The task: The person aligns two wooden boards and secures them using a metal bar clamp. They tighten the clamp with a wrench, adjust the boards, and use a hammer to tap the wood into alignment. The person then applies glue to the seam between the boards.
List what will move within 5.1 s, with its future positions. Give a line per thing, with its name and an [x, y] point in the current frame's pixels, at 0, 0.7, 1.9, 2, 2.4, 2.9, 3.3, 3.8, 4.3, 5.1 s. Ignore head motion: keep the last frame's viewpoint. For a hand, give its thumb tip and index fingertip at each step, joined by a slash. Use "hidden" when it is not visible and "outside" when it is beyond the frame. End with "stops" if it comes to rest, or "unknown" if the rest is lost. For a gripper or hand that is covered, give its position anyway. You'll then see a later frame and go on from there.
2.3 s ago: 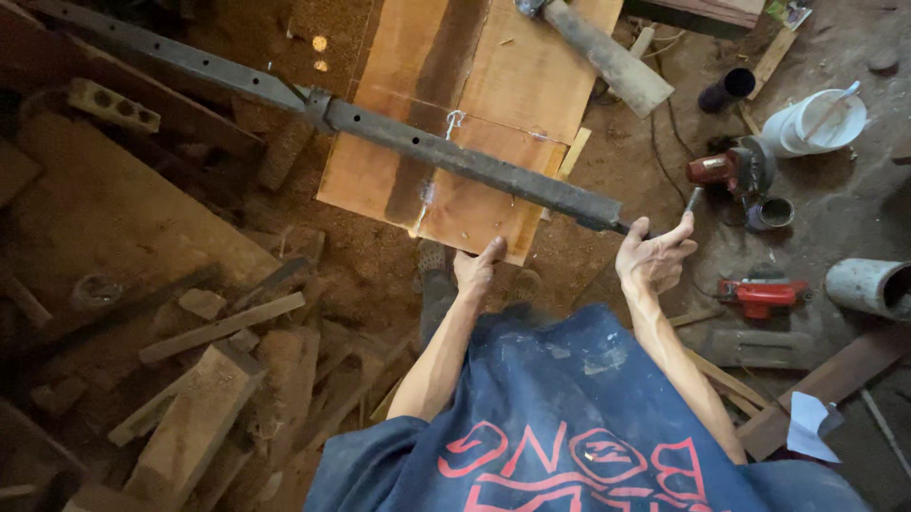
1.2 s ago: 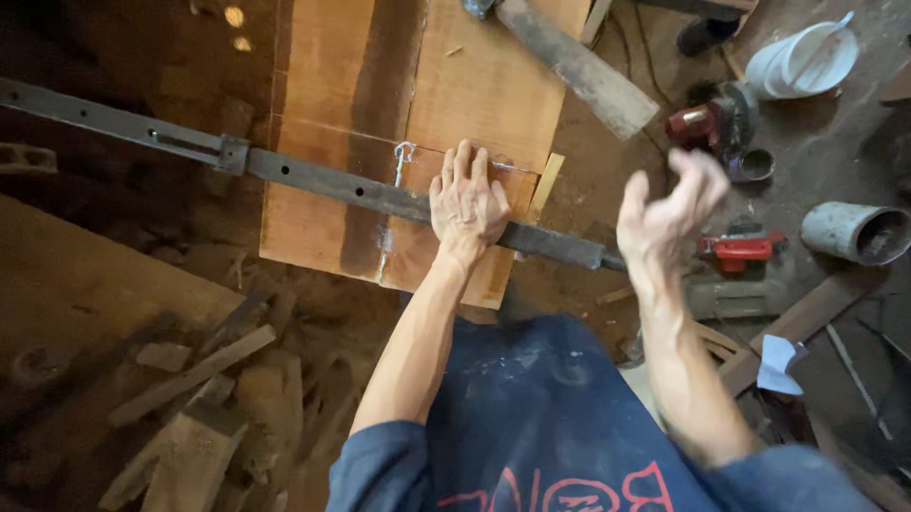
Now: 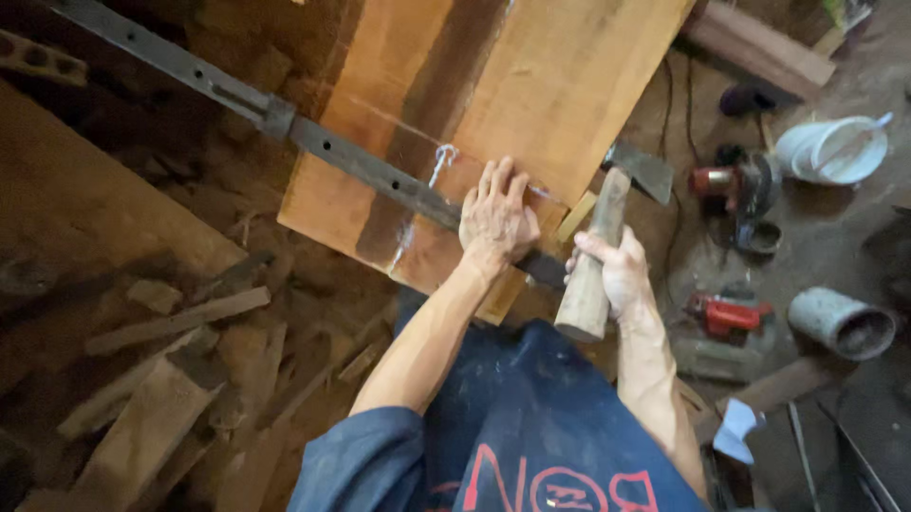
hatchet with wooden handle: [604, 235] [617, 166] [614, 200] stops
long metal bar clamp with screw handle: [327, 146] [327, 146] [355, 162] [358, 171] [388, 174] [379, 181] [374, 170] [343, 149] [363, 167] [468, 250]
left hand: [526, 213]/[525, 178] [537, 215]/[535, 183] [627, 319]/[617, 298] [632, 322]/[618, 300] [640, 310]/[627, 293] [631, 307]/[620, 296] [626, 309]/[620, 296] [611, 329]/[640, 310] [560, 341]/[592, 328] [621, 397]/[605, 383]
right hand: [582, 235]/[592, 230] [596, 189]/[637, 161] [620, 388]/[623, 379] [621, 389]/[625, 382] [685, 407]/[688, 387] [686, 408]/[671, 404] [691, 401]/[680, 403] [647, 345]/[652, 347] [620, 355]/[650, 364] [578, 367]/[591, 368]

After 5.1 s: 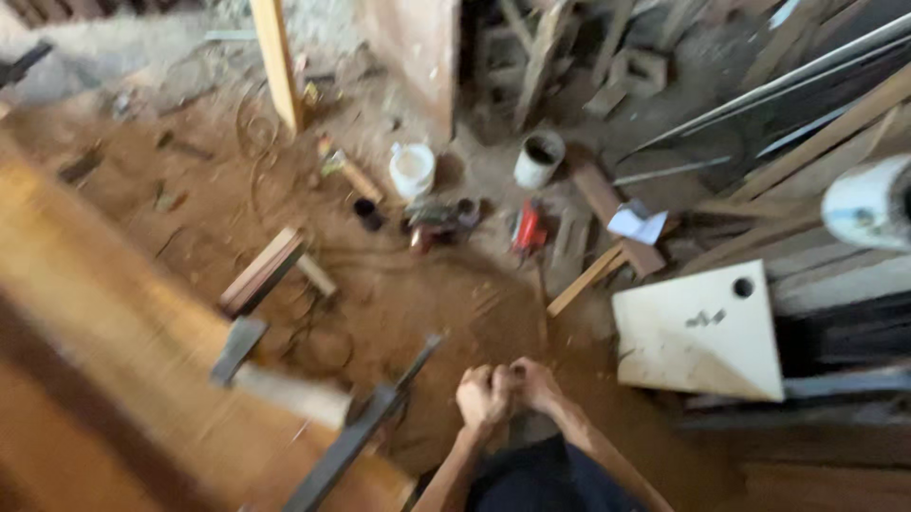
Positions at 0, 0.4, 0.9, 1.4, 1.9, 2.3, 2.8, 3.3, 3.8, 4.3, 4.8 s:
small white glue bottle: hidden hidden hidden hidden hidden [536, 86] [499, 197] [467, 461] outside stops
left hand: [499, 370]/[493, 380] [493, 290]/[485, 307] [546, 58]/[529, 38] outside outside [496, 84]/[477, 74] [493, 305]/[487, 315] outside outside outside outside
right hand: [501, 390]/[508, 374] [542, 316]/[540, 317] [557, 118]/[557, 118] outside outside [527, 81]/[528, 84] [500, 207]/[491, 205] [471, 463]/[474, 466] outside stops

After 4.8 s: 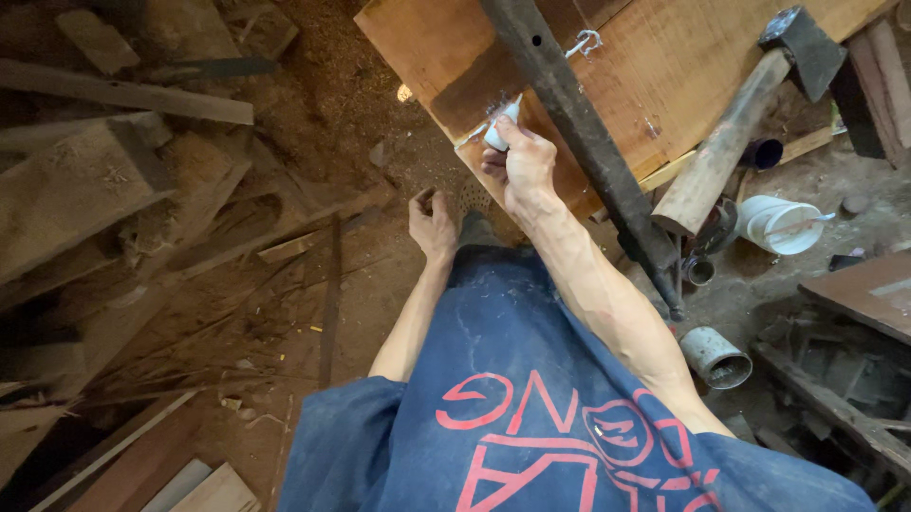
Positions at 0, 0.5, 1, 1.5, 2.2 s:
hatchet with wooden handle: [737, 125] [737, 125] [737, 125] [765, 208] hidden
small white glue bottle: [503, 127] [512, 184] [601, 246] [825, 359] [879, 301]
left hand: [438, 192]/[430, 189] [437, 190]/[431, 189] [504, 204]/[510, 222] [776, 326]/[742, 335] [826, 257]/[798, 274]
right hand: [504, 119]/[493, 129] [509, 187]/[503, 196] [601, 252]/[588, 254] [827, 367]/[806, 353] [881, 307]/[862, 300]

